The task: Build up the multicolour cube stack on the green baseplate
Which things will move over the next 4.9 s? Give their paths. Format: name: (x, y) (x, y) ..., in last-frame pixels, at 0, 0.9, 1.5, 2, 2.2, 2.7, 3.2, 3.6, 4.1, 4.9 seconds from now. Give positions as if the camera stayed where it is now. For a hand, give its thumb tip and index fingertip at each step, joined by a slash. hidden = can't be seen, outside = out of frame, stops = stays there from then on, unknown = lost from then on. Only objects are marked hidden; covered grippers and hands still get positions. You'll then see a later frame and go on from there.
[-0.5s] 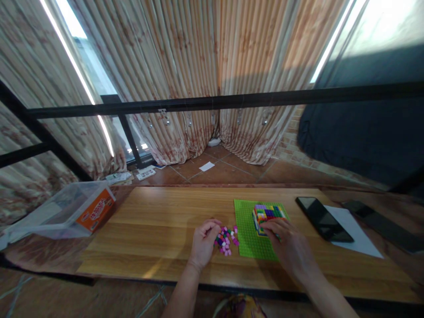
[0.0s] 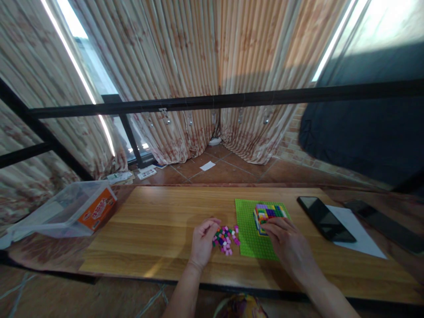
small pink brick: hidden hidden hidden hidden hidden (247, 241) (277, 227) (281, 222) hidden hidden
left hand: (217, 225)/(222, 228) (215, 226)/(219, 232) (214, 225)/(219, 228) (225, 249)/(220, 223) (238, 265)/(229, 223) (245, 253)/(248, 231) (235, 238)/(241, 237) (232, 236)/(234, 236) (237, 238)/(240, 222) (267, 228)/(269, 204)
right hand: (268, 229)/(259, 229) (267, 227)/(259, 228) (276, 219)/(271, 218) (242, 244)/(236, 242) (241, 245)/(235, 244) (250, 241)/(245, 244) (281, 227)/(275, 228) (286, 224)/(275, 223) (274, 223)/(266, 227) (274, 225)/(270, 232)

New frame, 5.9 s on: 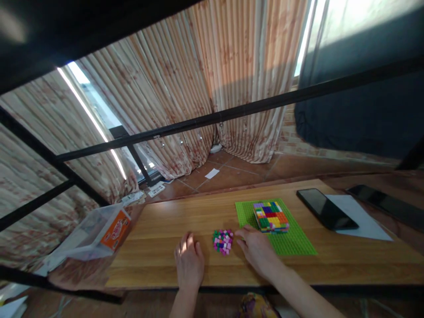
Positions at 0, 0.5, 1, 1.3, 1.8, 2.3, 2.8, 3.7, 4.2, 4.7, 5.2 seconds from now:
small pink brick: hidden hidden hidden (228, 237) (256, 230) (290, 223) (279, 222) (278, 223) (276, 225) hidden hidden
right hand: (240, 240)/(233, 239) (232, 244)/(226, 246) (232, 245)/(229, 248) (231, 242)/(229, 245) (254, 237)/(245, 234) (293, 224)/(289, 225) (281, 223)/(279, 224) (279, 223)/(279, 227) (279, 223)/(277, 223) (237, 245)/(233, 247) (237, 243)/(234, 247)

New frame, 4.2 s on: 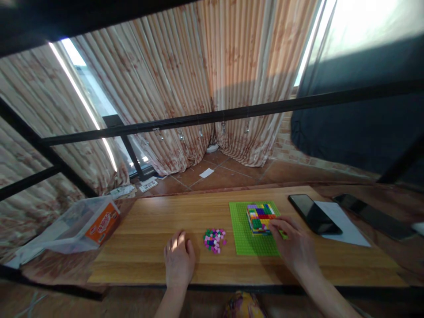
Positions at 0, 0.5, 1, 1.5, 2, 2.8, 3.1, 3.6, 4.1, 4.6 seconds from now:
small magenta brick: hidden hidden (224, 238) (264, 220) (280, 216) (263, 223) (264, 223) (264, 223) (265, 224) (275, 223)
right hand: (272, 225)/(269, 225) (229, 245)/(224, 246) (229, 242)/(225, 246) (266, 222)/(263, 222) (281, 218)/(278, 214) (266, 225)/(261, 225) (267, 225)/(263, 227) (266, 224)/(263, 225) (266, 225)/(264, 229) (276, 223)/(273, 221)

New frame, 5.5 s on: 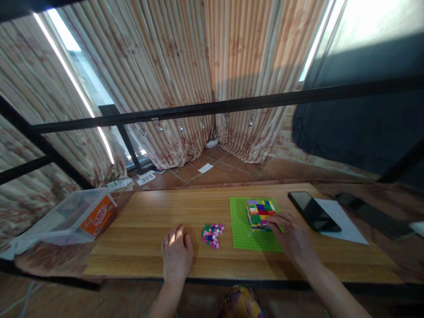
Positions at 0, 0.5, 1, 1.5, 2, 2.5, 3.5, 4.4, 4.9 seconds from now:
small pink brick: hidden hidden hidden hidden (218, 242) (237, 237) (271, 219) (270, 222) hidden
right hand: (267, 221)/(264, 223) (270, 221)/(267, 225) (270, 221)/(267, 227) (252, 231)/(247, 231) (219, 245)/(215, 246) (240, 240)/(233, 239) (271, 221)/(269, 220) (273, 222)/(270, 222) (224, 230)/(219, 229)

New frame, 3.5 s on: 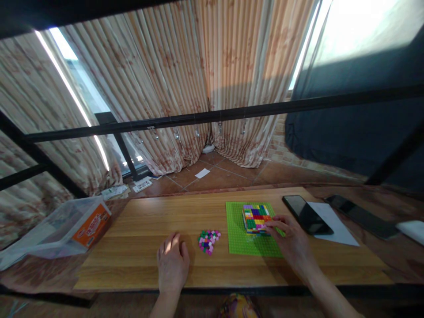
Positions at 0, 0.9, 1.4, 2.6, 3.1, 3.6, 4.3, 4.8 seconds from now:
small dark green brick: hidden hidden hidden hidden (222, 226) (263, 219) (269, 224) (267, 222)
right hand: (266, 226)/(264, 225) (268, 226)/(265, 227) (221, 237)/(216, 235) (220, 238)/(217, 243) (223, 225)/(220, 229) (264, 221)/(262, 220) (270, 225)/(270, 224) (269, 225)/(269, 222)

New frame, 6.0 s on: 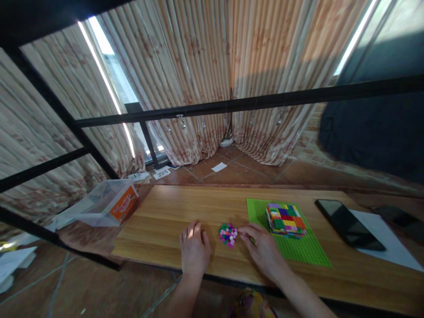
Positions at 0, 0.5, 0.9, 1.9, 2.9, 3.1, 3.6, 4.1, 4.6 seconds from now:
small light pink brick: hidden hidden hidden (239, 222) (304, 227) (306, 226) (299, 224) (302, 225) hidden
right hand: (243, 234)/(235, 235) (237, 226)/(232, 231) (233, 230)/(227, 231) (241, 224)/(237, 225) (308, 228)/(303, 226) (310, 228)/(305, 227) (302, 226)/(299, 227) (308, 226)/(302, 226) (291, 239)/(294, 246)

